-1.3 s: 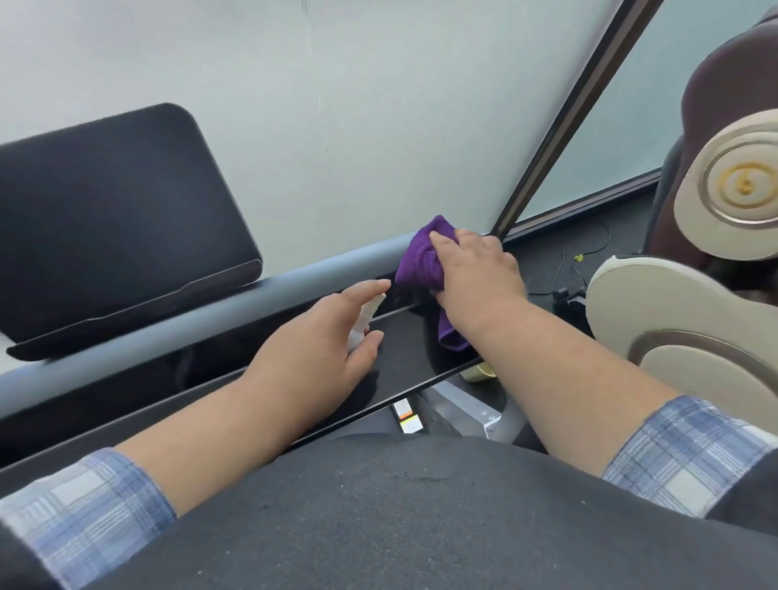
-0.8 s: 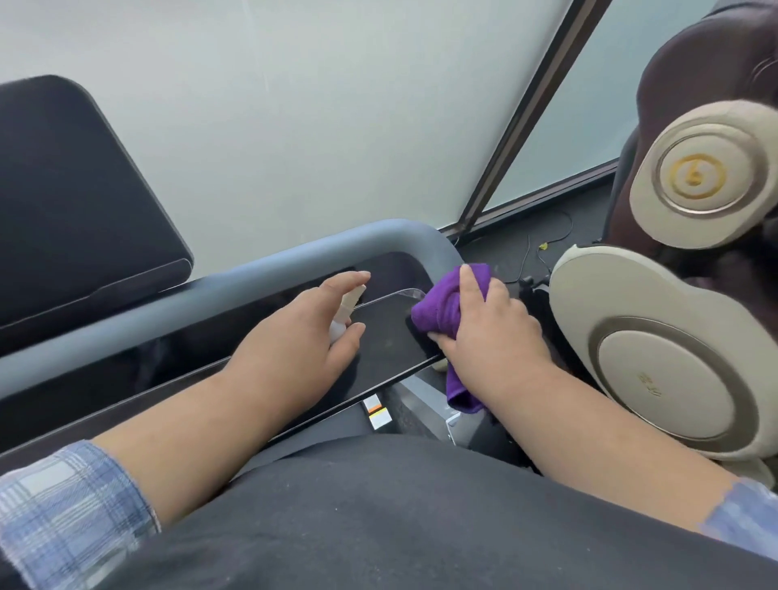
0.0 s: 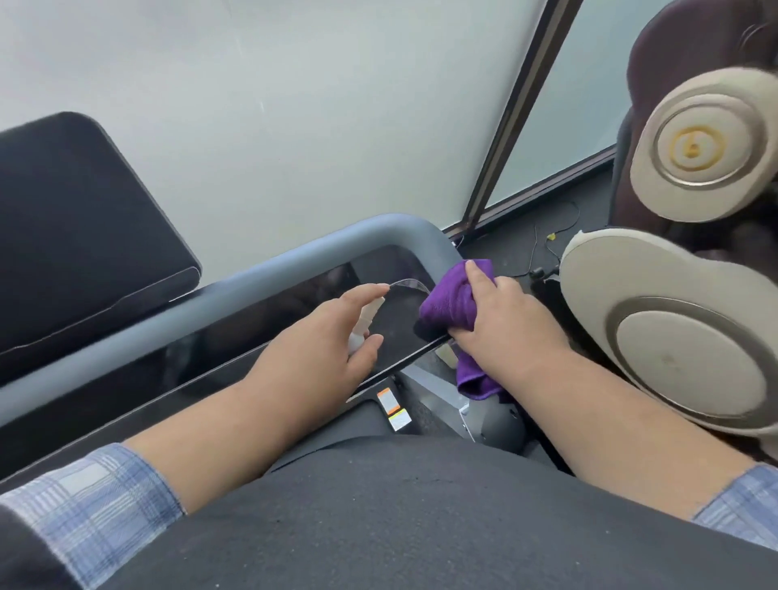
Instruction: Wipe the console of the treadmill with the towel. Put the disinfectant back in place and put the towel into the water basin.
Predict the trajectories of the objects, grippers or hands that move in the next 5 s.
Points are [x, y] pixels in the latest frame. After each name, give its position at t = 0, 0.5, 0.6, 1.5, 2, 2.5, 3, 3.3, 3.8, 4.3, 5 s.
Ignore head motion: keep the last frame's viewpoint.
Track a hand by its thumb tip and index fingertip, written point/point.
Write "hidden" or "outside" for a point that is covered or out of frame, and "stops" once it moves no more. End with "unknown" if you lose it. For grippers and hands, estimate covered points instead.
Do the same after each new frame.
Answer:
purple towel: [458, 310] [505, 372] [495, 357] [385, 246] [469, 330] [507, 442] outside hidden hidden hidden hidden
small white and blue disinfectant spray bottle: [359, 333] [373, 344] [359, 350] [319, 325] [370, 318] [392, 390] outside hidden hidden hidden hidden
left hand: [376, 338]/[382, 287] [390, 351]/[404, 303] [376, 359]/[390, 311] [342, 338]/[333, 270] [389, 331]/[406, 277] [450, 467]/[439, 387] unknown
right hand: [447, 324]/[472, 259] [490, 388]/[524, 323] [479, 371]/[511, 309] [386, 269]/[374, 207] [463, 339]/[490, 281] [482, 437]/[568, 366] unknown

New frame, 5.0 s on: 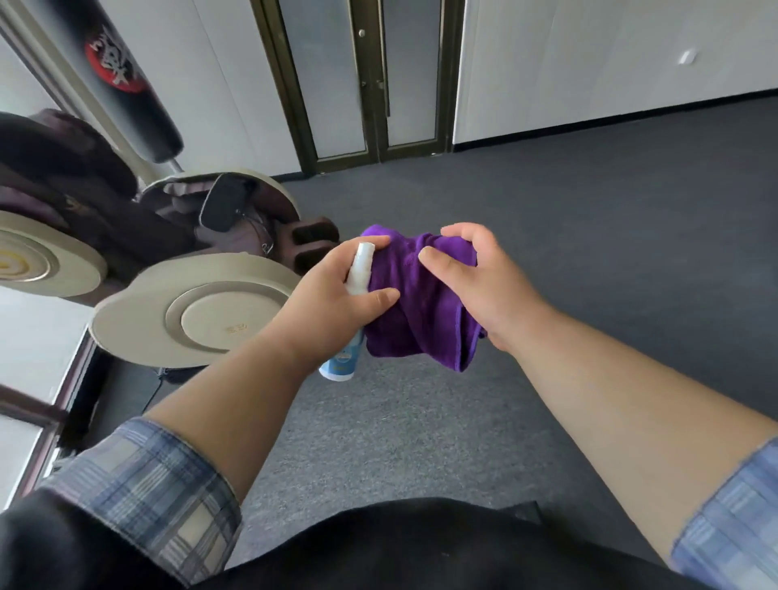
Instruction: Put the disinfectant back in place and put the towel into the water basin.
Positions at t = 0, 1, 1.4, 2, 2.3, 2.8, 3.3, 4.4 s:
purple towel: [422, 298] [295, 218] [168, 237] outside outside outside outside outside
small white and blue disinfectant spray bottle: [350, 314] [258, 240] [137, 265] outside outside outside outside hidden
left hand: [397, 291]/[392, 236] [274, 217]/[262, 196] [146, 239]/[123, 226] outside outside outside outside outside
right hand: [421, 250]/[435, 230] [293, 199]/[293, 180] [160, 220]/[157, 200] outside outside outside outside outside

